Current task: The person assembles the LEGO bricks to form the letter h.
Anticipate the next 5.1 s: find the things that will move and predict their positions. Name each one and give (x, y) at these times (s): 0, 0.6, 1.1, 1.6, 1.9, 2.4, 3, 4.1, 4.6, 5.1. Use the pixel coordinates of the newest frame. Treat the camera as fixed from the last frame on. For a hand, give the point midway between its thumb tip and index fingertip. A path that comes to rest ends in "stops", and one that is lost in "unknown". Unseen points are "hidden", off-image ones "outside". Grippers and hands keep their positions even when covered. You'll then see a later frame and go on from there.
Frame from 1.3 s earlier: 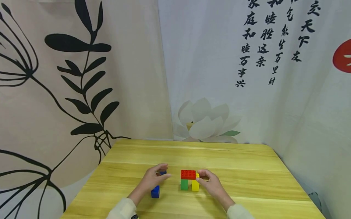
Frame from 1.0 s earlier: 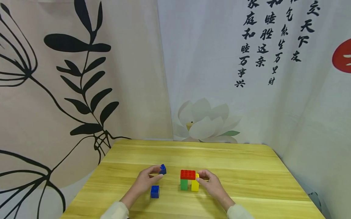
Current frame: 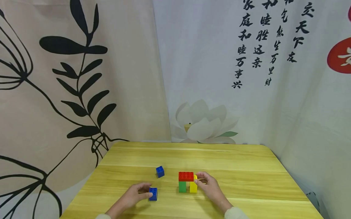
blue LEGO brick: (153, 194) (153, 195) (153, 193) (157, 184) (160, 180) (165, 175) (172, 169) (181, 170) stops
left hand: (149, 189) (149, 192) (150, 192) (154, 183) (157, 177) (161, 172) (168, 167) (177, 169) stops

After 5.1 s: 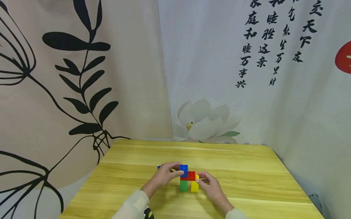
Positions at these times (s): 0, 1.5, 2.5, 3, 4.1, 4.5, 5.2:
blue LEGO brick: (159, 167) (159, 167) (159, 167) (162, 170) (160, 168) (162, 165) (165, 160)
left hand: (181, 168) (174, 167) (155, 162) (156, 167) (157, 167) (158, 164) (161, 157)

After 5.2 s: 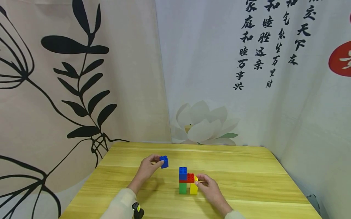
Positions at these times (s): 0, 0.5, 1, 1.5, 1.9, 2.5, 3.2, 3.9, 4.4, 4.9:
blue LEGO brick: (164, 162) (171, 161) (179, 162) (182, 165) stops
left hand: (160, 159) (167, 158) (175, 159) (178, 162) (179, 163) (180, 163) (180, 165) (180, 165) (179, 167) (177, 171)

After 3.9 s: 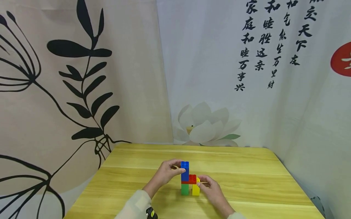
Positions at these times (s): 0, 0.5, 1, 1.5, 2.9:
left hand: (182, 166) (181, 168) (179, 172) (179, 168) (180, 176)

